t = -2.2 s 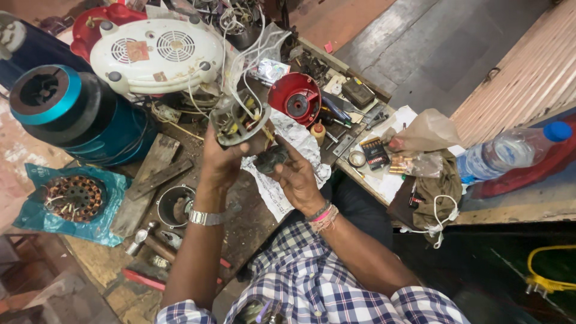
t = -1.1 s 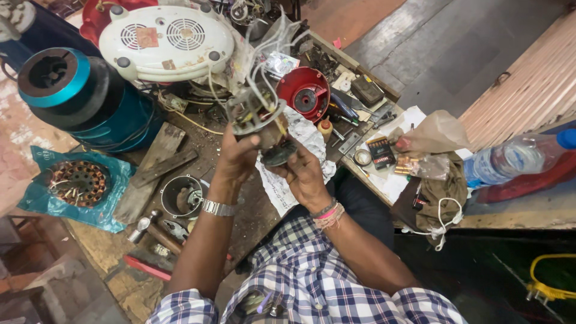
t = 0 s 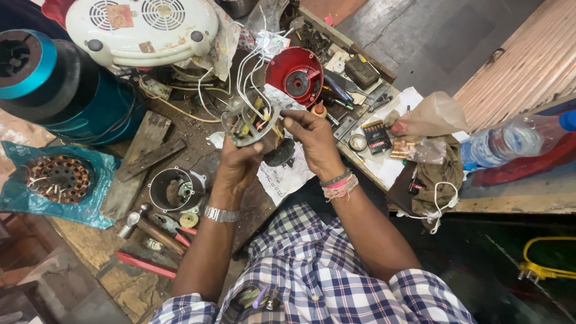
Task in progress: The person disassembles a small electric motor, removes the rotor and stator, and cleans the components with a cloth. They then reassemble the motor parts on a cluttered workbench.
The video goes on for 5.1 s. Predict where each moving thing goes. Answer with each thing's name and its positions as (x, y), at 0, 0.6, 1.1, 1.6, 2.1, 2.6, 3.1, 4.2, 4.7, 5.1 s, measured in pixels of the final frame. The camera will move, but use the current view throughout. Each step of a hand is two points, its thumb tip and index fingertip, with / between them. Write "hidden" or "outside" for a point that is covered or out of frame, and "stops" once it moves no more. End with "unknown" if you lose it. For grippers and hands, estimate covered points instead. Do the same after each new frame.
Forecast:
small electric motor with white wires: (256, 128) (254, 138) (278, 171) (258, 160) (267, 126) (278, 125) (278, 126) (256, 148) stops
left hand: (261, 147)/(245, 104) (250, 158)/(260, 121) (265, 191)/(287, 149) (245, 182)/(267, 141) (276, 137)/(257, 112) (295, 138)/(258, 110) (298, 135)/(252, 111) (235, 145)/(249, 133) (230, 144)/(246, 131) (234, 144)/(251, 132)
right hand: (286, 124)/(283, 115) (311, 99)/(307, 100) (286, 78)/(286, 79) (329, 78)/(323, 78) (286, 165)/(306, 131) (306, 163)/(297, 143) (302, 164)/(295, 152) (277, 170)/(295, 147) (277, 162)/(293, 153) (277, 167)/(293, 143)

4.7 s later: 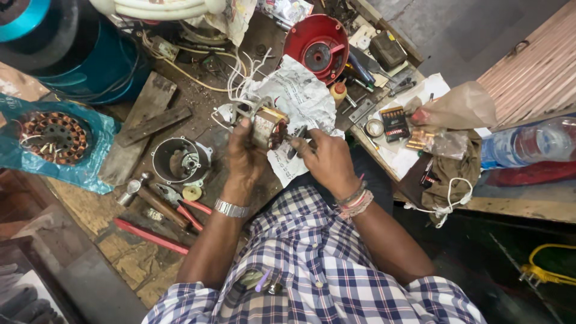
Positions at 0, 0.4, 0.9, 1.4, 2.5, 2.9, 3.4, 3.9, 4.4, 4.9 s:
small electric motor with white wires: (266, 128) (269, 127) (268, 129) (195, 114) (119, 134) (152, 127) (188, 132) (187, 127) (193, 123) (202, 126)
round metal motor end cover: (179, 161) (179, 161) (179, 161) (179, 161) (179, 161) (208, 168) (311, 134) (271, 165) (255, 169) (255, 169)
crumpled white printed paper: (292, 106) (292, 106) (292, 106) (292, 106) (292, 106) (292, 106) (292, 106) (292, 106) (292, 106) (237, 88)
left hand: (245, 120)/(260, 107) (249, 121)/(266, 108) (246, 122)/(264, 109) (145, 114)/(175, 91) (62, 149)/(95, 115) (108, 138)/(125, 121) (144, 139)/(173, 119) (144, 134)/(175, 114) (151, 127)/(180, 111) (169, 126)/(192, 112)
right hand: (291, 143)/(307, 135) (292, 149)/(309, 125) (287, 154)/(304, 128) (332, 153)/(348, 129) (236, 181)/(216, 157) (246, 184)/(237, 175) (330, 155)/(329, 149) (300, 176)/(286, 170) (276, 152)/(271, 142) (264, 124)/(252, 107)

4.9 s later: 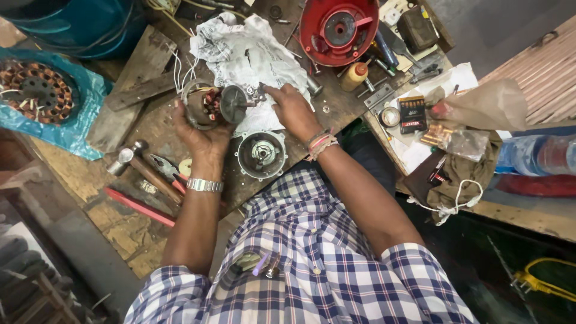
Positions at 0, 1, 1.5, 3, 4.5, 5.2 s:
small electric motor with white wires: (212, 105) (211, 106) (211, 106) (215, 104) (223, 104) (213, 104)
small metal washer: hidden hidden hidden (274, 95) (259, 106) hidden
left hand: (177, 104)/(201, 88) (177, 107)/(198, 93) (175, 104)/(198, 89) (183, 103)/(202, 92) (186, 98)/(212, 88) (176, 104)/(203, 88)
right hand: (275, 108)/(264, 88) (286, 101)/(283, 95) (282, 110)/(279, 100) (275, 97)/(276, 94) (259, 115)/(259, 93) (277, 100)/(261, 83)

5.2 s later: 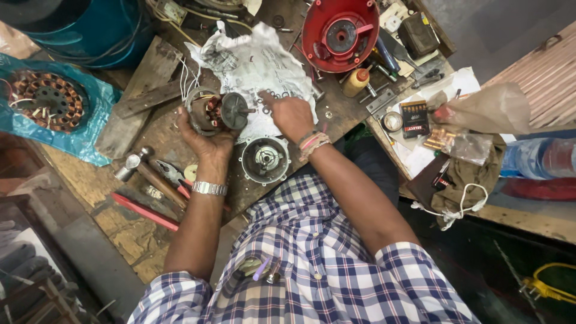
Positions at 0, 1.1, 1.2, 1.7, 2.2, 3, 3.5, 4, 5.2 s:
right hand: (277, 106)/(261, 90) (279, 105)/(278, 100) (286, 113)/(284, 108) (290, 115)/(286, 108) (288, 113)/(288, 107) (288, 113)/(286, 104) (277, 113)/(261, 97) (288, 112)/(276, 98) (268, 97)/(269, 93)

